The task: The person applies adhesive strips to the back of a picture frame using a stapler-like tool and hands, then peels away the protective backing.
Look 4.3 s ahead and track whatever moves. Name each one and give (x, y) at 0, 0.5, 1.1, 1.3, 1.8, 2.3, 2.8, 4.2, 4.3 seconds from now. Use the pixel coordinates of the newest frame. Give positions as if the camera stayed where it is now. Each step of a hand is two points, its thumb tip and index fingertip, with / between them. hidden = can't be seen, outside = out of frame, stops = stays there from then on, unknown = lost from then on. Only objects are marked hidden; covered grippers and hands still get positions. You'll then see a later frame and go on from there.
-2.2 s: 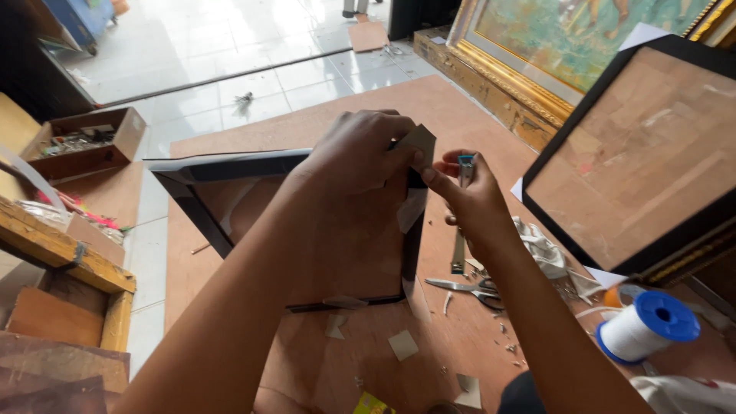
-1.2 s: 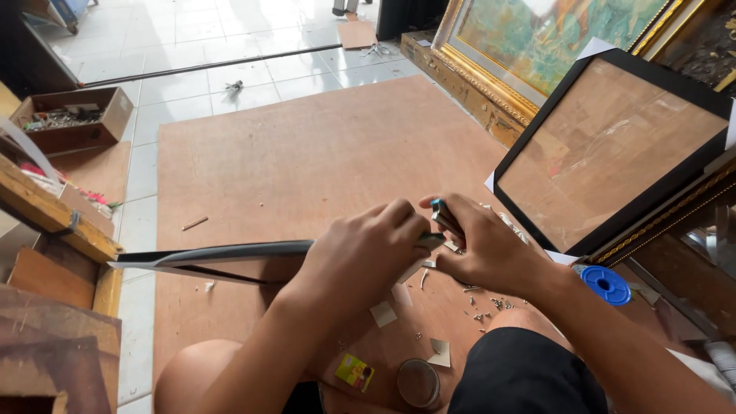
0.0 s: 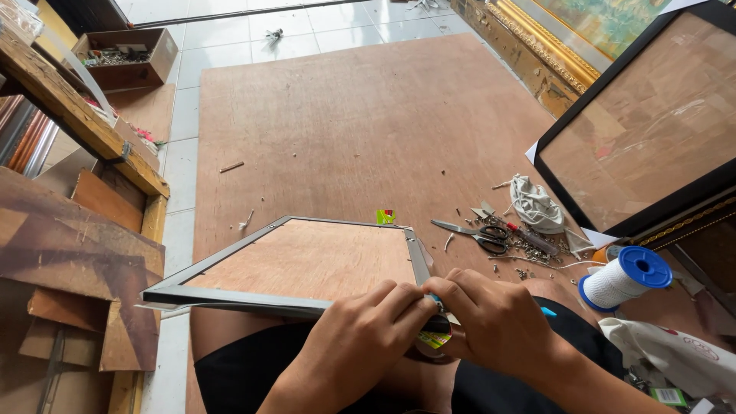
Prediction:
black picture frame with plywood back: (308, 262) (308, 263) (291, 245) (307, 206) (332, 147) (339, 132) (345, 139) (350, 146) (351, 147)
blue and metal stapler: (483, 308) (481, 309) (481, 272) (493, 236) (505, 117) (501, 115) (496, 123) (485, 115) (487, 112)
cardboard corner piece with yellow-green print: (435, 337) (432, 343) (428, 294) (430, 234) (449, 134) (452, 117) (451, 114) stops
left hand: (415, 318)/(425, 308) (412, 317)/(417, 317) (419, 295)/(408, 283) (417, 235)/(429, 219) (443, 122)/(438, 122) (442, 105)/(433, 102) (450, 111)/(444, 107) (453, 99)/(449, 89) (453, 99)/(450, 89)
right hand: (429, 317)/(429, 287) (423, 333)/(429, 299) (438, 287)/(441, 251) (449, 233)/(446, 228) (473, 130)/(477, 130) (463, 116)/(467, 114) (464, 102)/(469, 114) (460, 103)/(466, 97) (461, 98)/(466, 95)

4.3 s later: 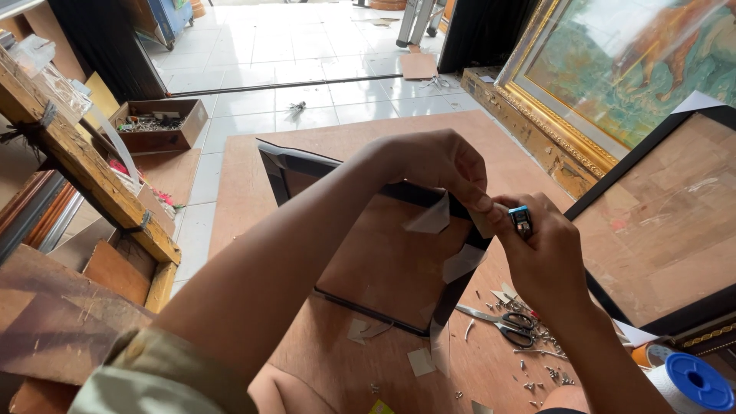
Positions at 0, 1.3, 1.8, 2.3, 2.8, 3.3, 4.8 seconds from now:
black picture frame with plywood back: (377, 247) (365, 240) (363, 251) (342, 297) (321, 376) (317, 397) (319, 361)
blue and metal stapler: (522, 223) (528, 229) (519, 287) (532, 330) outside outside (461, 409)
cardboard corner piece with yellow-green print: (485, 219) (492, 215) (490, 237) (473, 332) outside outside outside
left hand: (487, 209)/(481, 195) (482, 201)/(483, 195) (485, 223)/(479, 213) (458, 314)/(454, 315) outside outside outside/(438, 408)
right hand: (494, 208)/(498, 202) (485, 219)/(495, 210) (493, 253)/(495, 224) (526, 293)/(517, 304) outside outside outside/(436, 386)

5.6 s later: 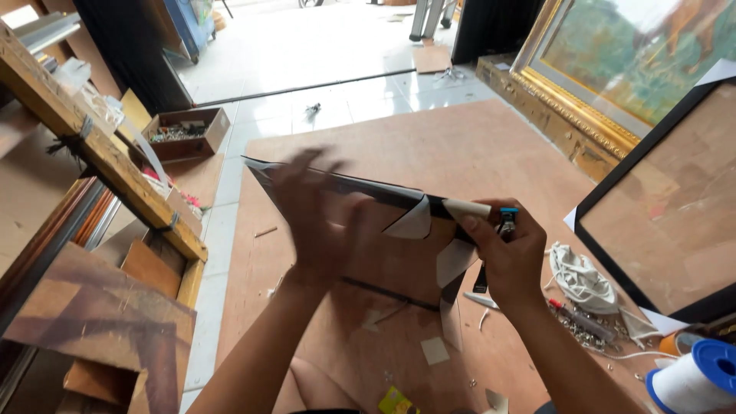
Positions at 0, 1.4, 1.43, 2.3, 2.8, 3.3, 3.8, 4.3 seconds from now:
black picture frame with plywood back: (366, 239) (352, 258) (351, 256) (352, 253) (346, 255) (342, 256) (339, 259) (345, 258)
blue and metal stapler: (501, 236) (495, 255) (493, 253) (483, 270) (486, 355) (432, 377) (449, 298) (488, 269)
cardboard corner piece with yellow-green print: (397, 402) (397, 402) (397, 402) (397, 402) (397, 402) (398, 405) (437, 338) (480, 221)
left hand: (374, 201)/(342, 158) (392, 250)/(382, 225) (396, 248)/(385, 222) (435, 214)/(443, 215) (446, 201)/(417, 210) (450, 224)/(426, 218) (447, 225)/(433, 220) (454, 241)/(464, 213)
right hand: (472, 220)/(477, 211) (467, 252)/(472, 236) (467, 251)/(472, 237) (464, 268)/(463, 259) (428, 352)/(448, 344) outside/(394, 371) (421, 322)/(420, 309) (488, 226)/(494, 225)

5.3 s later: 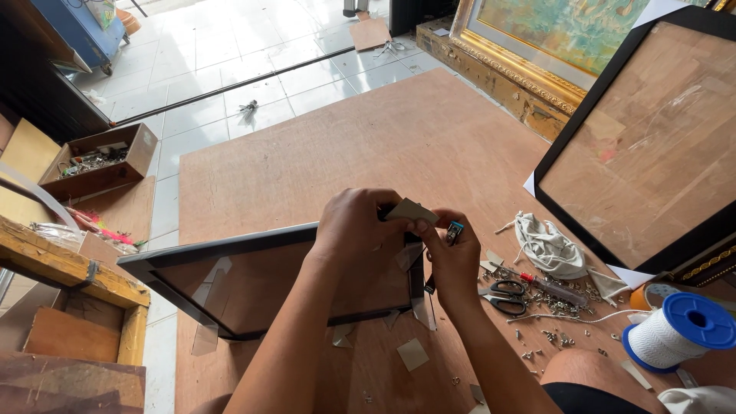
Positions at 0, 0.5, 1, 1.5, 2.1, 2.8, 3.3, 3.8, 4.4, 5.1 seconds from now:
black picture frame with plywood back: (287, 281) (290, 278) (286, 278) (286, 287) (270, 325) (276, 397) (277, 396) (272, 400) (246, 374) (260, 319)
blue and metal stapler: (446, 247) (418, 253) (434, 246) (456, 240) (488, 286) (525, 377) (510, 393) (506, 395) (470, 353) (455, 262)
cardboard corner piece with yellow-green print: (412, 213) (409, 207) (406, 210) (408, 219) (427, 290) outside outside outside (419, 410) (408, 311)
left hand: (406, 222)/(403, 211) (409, 216)/(401, 207) (409, 216)/(403, 208) (414, 226)/(414, 211) (424, 283)/(417, 269) (455, 408)/(439, 397) outside/(442, 404) outside (407, 385)/(408, 362) (412, 301)/(398, 294)
right hand: (422, 222)/(433, 218) (407, 250)/(423, 206) (418, 230)/(424, 212) (425, 226)/(449, 215) (482, 224)/(456, 233) (478, 393)/(448, 351) outside/(441, 384) outside/(439, 392) (433, 377)/(434, 347) (428, 286)/(428, 282)

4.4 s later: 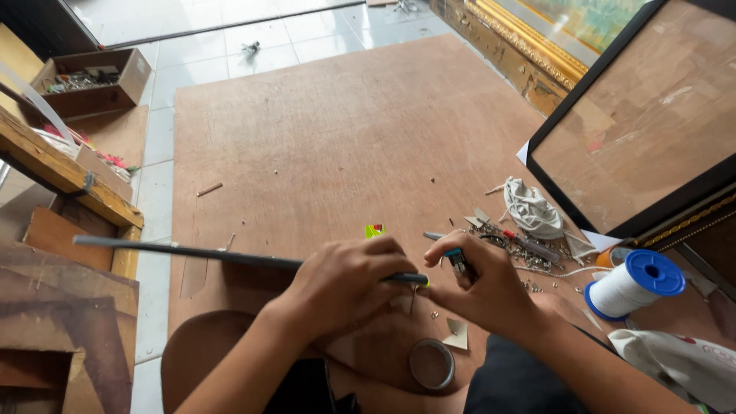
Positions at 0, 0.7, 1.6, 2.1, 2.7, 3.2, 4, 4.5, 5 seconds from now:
black picture frame with plywood back: (259, 262) (272, 219) (285, 215) (277, 218) (266, 231) (248, 268) (262, 286) stops
blue and metal stapler: (460, 267) (454, 194) (439, 212) (439, 202) (468, 245) (414, 278) (430, 308) (428, 306) (429, 299)
cardboard corner piece with yellow-green print: (421, 282) (416, 222) (407, 202) (417, 202) (411, 235) (408, 304) (407, 338) (408, 336) (407, 328)
left hand: (402, 286)/(405, 268) (414, 218)/(402, 210) (409, 197)/(407, 185) (404, 196)/(406, 196) (414, 234)/(402, 219) (405, 314)/(388, 296) (404, 346)/(389, 329) (405, 344)/(387, 325) (405, 334)/(388, 319)
right hand: (424, 287)/(429, 260) (426, 214)/(426, 211) (418, 204)/(417, 180) (412, 210)/(413, 196) (450, 196)/(434, 216) (390, 317)/(388, 272) (394, 342)/(388, 315) (399, 347)/(391, 312) (395, 342)/(390, 308)

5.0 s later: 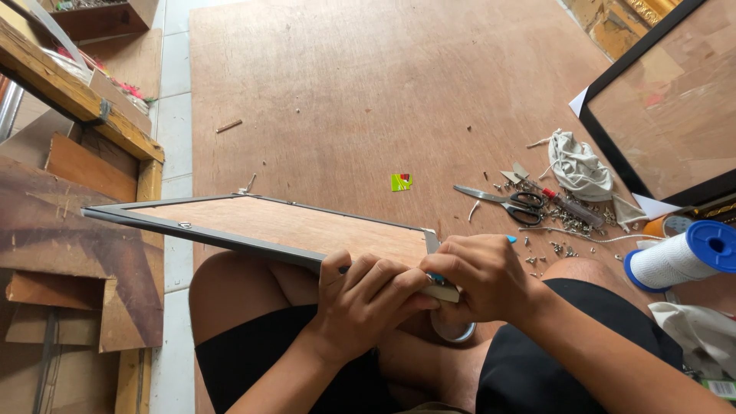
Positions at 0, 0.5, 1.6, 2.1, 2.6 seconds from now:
black picture frame with plywood back: (282, 232) (314, 163) (394, 95) (402, 73) (405, 54)
blue and metal stapler: (469, 262) (486, 163) (540, 200) (587, 53) (532, 92)
cardboard corner piece with yellow-green print: (442, 292) (450, 157) outside outside outside
left hand: (440, 299)/(421, 280) (379, 172)/(361, 132) (464, 55)/outside outside outside
right hand: (428, 305)/(423, 268) (454, 156)/(450, 145) (541, 152)/(538, 153) (559, 33)/outside (497, 78)/(514, 57)

